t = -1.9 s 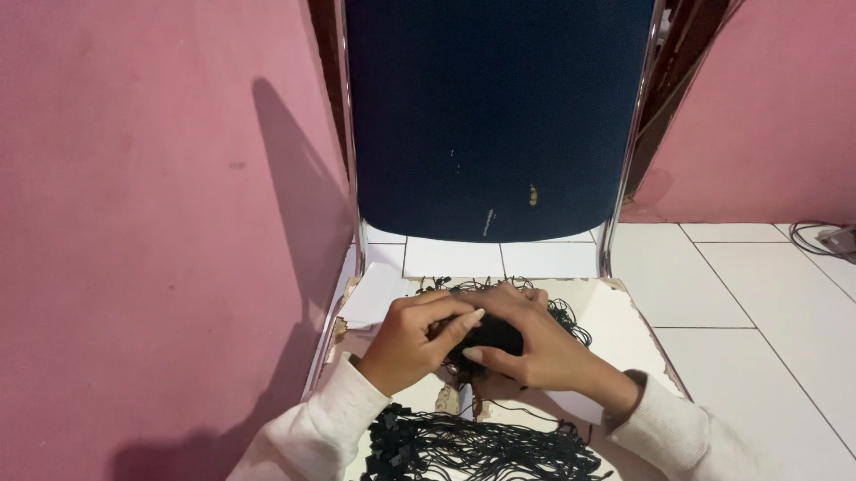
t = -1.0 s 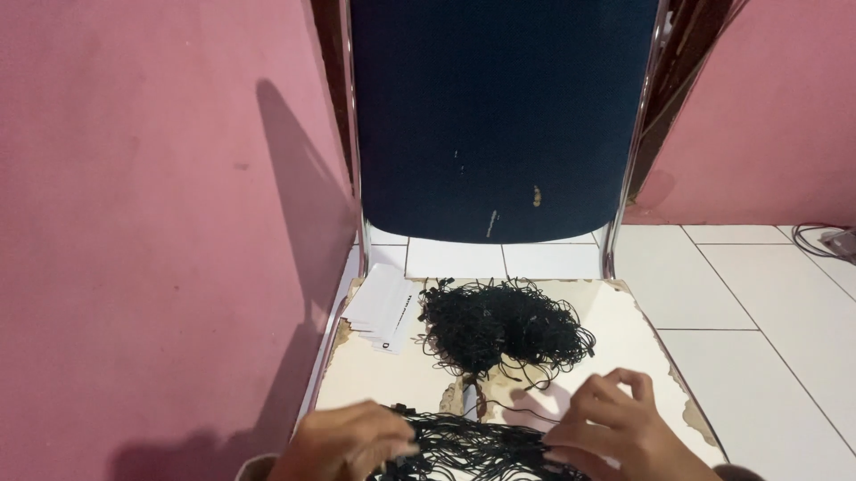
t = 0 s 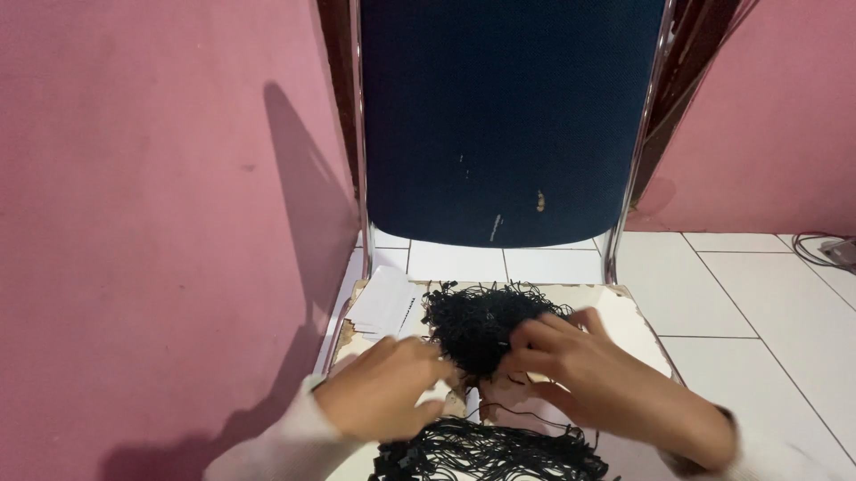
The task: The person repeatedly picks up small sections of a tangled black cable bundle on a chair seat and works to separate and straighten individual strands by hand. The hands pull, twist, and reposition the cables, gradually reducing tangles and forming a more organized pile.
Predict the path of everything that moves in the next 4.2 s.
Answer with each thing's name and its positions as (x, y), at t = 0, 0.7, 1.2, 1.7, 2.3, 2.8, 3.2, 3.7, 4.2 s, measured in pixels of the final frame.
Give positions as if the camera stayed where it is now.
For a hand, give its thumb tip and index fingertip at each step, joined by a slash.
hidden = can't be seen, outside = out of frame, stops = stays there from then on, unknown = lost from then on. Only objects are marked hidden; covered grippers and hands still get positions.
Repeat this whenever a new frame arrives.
tangled black cord bundle: (498, 329) (504, 319) (502, 320) (492, 324) (488, 320) (503, 314) stops
left hand: (443, 402)/(450, 386) (449, 363)/(457, 355) (467, 335)/(463, 337) (442, 337)/(440, 334) (413, 346)/(437, 332) (434, 335)/(444, 329) (442, 333)/(448, 325) (434, 333)/(455, 326) (487, 356)/(478, 341)
right hand: (522, 389)/(504, 375) (491, 382)/(484, 357) (497, 371)/(486, 342) (509, 319)/(510, 310) (526, 350)/(511, 344) (473, 372)/(467, 350) (479, 361)/(464, 347) (477, 354)/(473, 350) (485, 338)/(492, 333)

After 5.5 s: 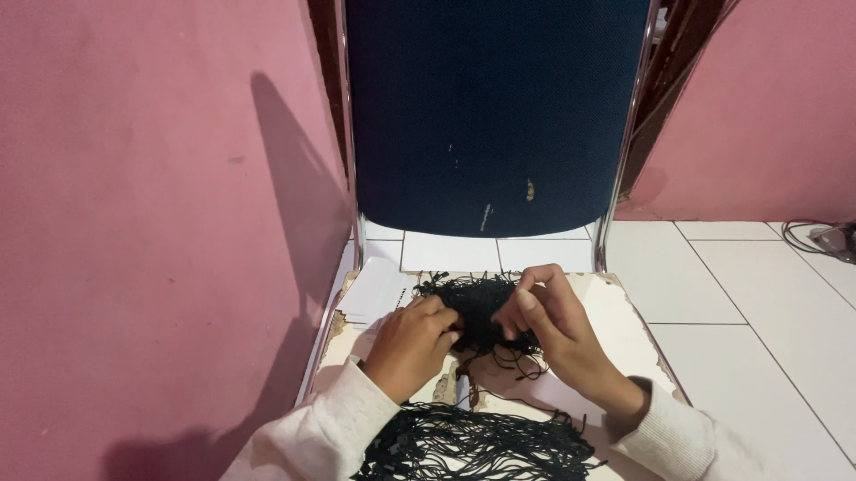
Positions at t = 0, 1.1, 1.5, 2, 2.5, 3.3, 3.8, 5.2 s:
single black cord: hidden hidden hidden (504, 315) (497, 328) (478, 458) hidden hidden
left hand: (453, 334)/(454, 328) (451, 330)/(458, 314) (420, 319)/(417, 315) (491, 342)/(482, 320) (466, 351)/(463, 354) (395, 461)/(365, 467) (391, 474)/(388, 474) (456, 350)/(457, 336)
right hand: (521, 297)/(519, 301) (509, 306)/(518, 317) (552, 266)/(542, 284) (519, 294)/(513, 299) (530, 305)/(527, 308) (582, 446)/(582, 449) (580, 471)/(577, 480) (472, 337)/(466, 337)

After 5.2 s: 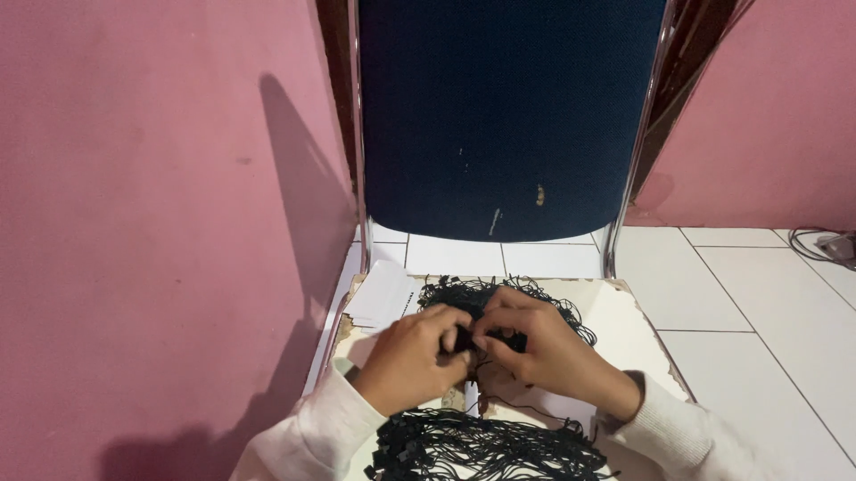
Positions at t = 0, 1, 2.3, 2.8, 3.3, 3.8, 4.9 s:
tangled black cord bundle: (500, 313) (507, 314) (478, 313) (498, 313) (480, 313) (502, 313) (495, 316)
single black cord: hidden (452, 314) (406, 283) (441, 308) (405, 280) (459, 329) (472, 365)
left hand: (463, 354)/(464, 340) (446, 308)/(450, 325) (383, 272)/(401, 290) (434, 301)/(447, 320) (382, 279)/(398, 291) (452, 319)/(453, 344) (418, 340)/(421, 343)
right hand: (480, 342)/(473, 341) (467, 322)/(465, 319) (489, 310)/(487, 302) (464, 326)/(462, 321) (489, 313)/(479, 297) (466, 340)/(464, 331) (525, 394)/(537, 402)

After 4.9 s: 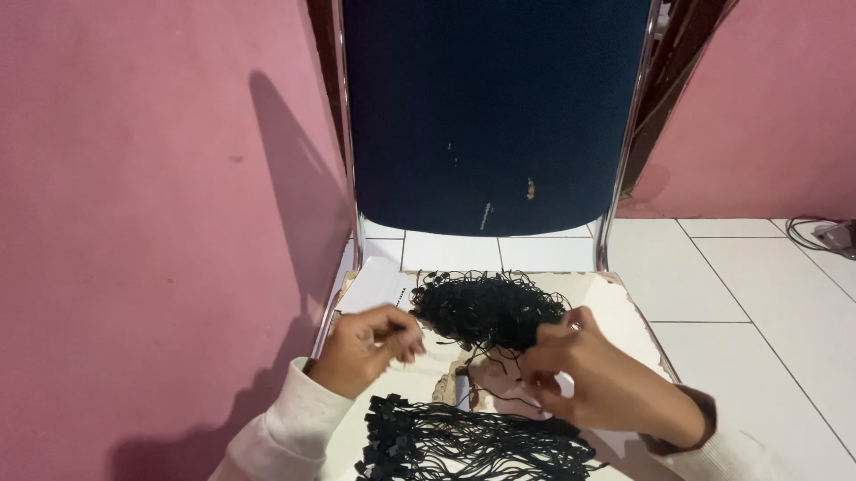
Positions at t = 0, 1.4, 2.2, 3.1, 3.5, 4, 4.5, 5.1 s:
single black cord: hidden hidden hidden hidden hidden (439, 306) (412, 301) (464, 348)
left hand: (417, 339)/(419, 341) (432, 376)/(430, 379) (447, 367)/(462, 352) (474, 351)/(473, 358) (468, 337)/(455, 338) (430, 308)/(433, 328) (392, 283)/(402, 304) (458, 352)/(461, 346)
right hand: (524, 392)/(537, 399) (526, 404)/(517, 410) (493, 371)/(497, 365) (482, 353)/(481, 355) (494, 312)/(492, 313) (485, 326)/(489, 321) (501, 342)/(502, 323) (468, 356)/(466, 350)

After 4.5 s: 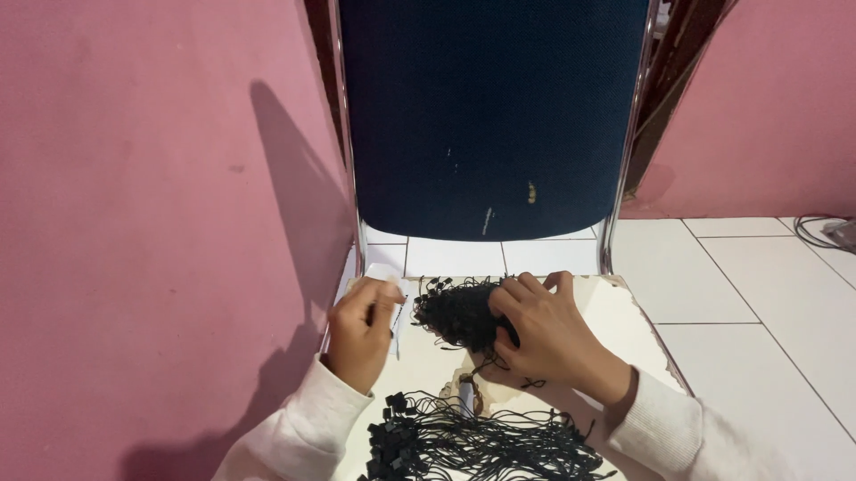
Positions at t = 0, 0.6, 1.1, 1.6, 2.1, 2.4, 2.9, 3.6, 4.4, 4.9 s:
tangled black cord bundle: (479, 314) (499, 313) (504, 324) (504, 324) (504, 324) (504, 324) (493, 317) (507, 321) (496, 327) (483, 327)
single black cord: (412, 299) (464, 345) (462, 383) (477, 408) hidden hidden hidden hidden hidden hidden
left hand: (392, 282)/(402, 303) (458, 349)/(461, 343) (408, 380)/(419, 365) (402, 397)/(425, 388) (411, 457)/(426, 424) (388, 398)/(434, 382) (445, 332)/(439, 330) (454, 325)/(451, 346) (445, 303)/(446, 326) (422, 292)/(425, 312)
right hand: (502, 339)/(502, 320) (468, 353)/(466, 347) (521, 392)/(506, 385) (544, 424)/(536, 420) (551, 445)/(554, 440) (564, 420)/(538, 412) (480, 332)/(470, 322) (467, 354)/(459, 345) (475, 338)/(468, 324) (481, 335)/(467, 310)

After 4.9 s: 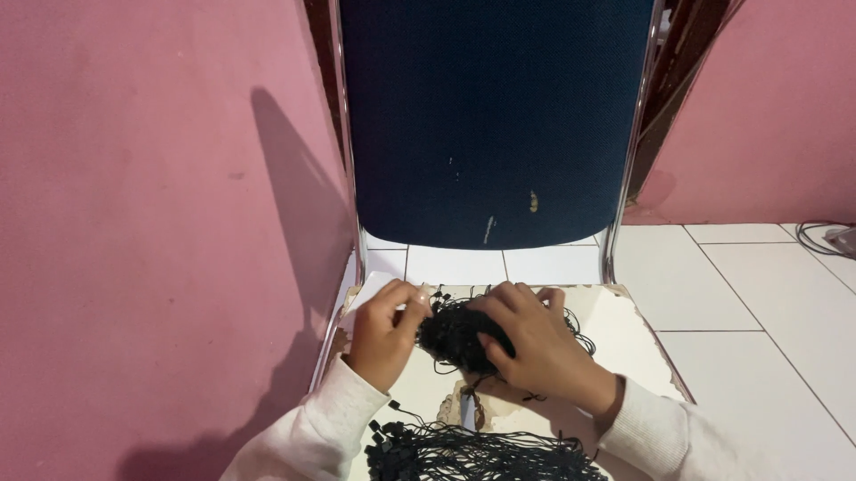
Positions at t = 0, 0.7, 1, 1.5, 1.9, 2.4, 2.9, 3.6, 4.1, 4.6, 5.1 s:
tangled black cord bundle: (487, 333) (499, 332) (501, 331) (483, 330) (498, 329) (500, 330) (506, 328) (504, 326) (510, 328) (500, 330) (510, 329)
single black cord: hidden hidden hidden hidden hidden hidden hidden hidden (468, 327) (474, 326) (475, 397)
left hand: (425, 297)/(428, 317) (450, 312)/(450, 312) (440, 331)/(440, 326) (435, 299)/(420, 307) (444, 307)/(424, 317) (448, 319)/(429, 320) (447, 333)/(445, 329) (425, 303)/(429, 301) (463, 335)/(468, 325) (439, 338)/(452, 322) (406, 387)/(423, 372)
right hand: (484, 340)/(470, 315) (476, 329)/(468, 310) (470, 347)/(455, 327) (487, 336)/(491, 330) (461, 364)/(439, 338) (476, 334)/(496, 337) (481, 336)/(467, 329) (486, 357)/(483, 360) (478, 340)/(470, 323) (511, 339)/(505, 334) (561, 414)/(557, 413)

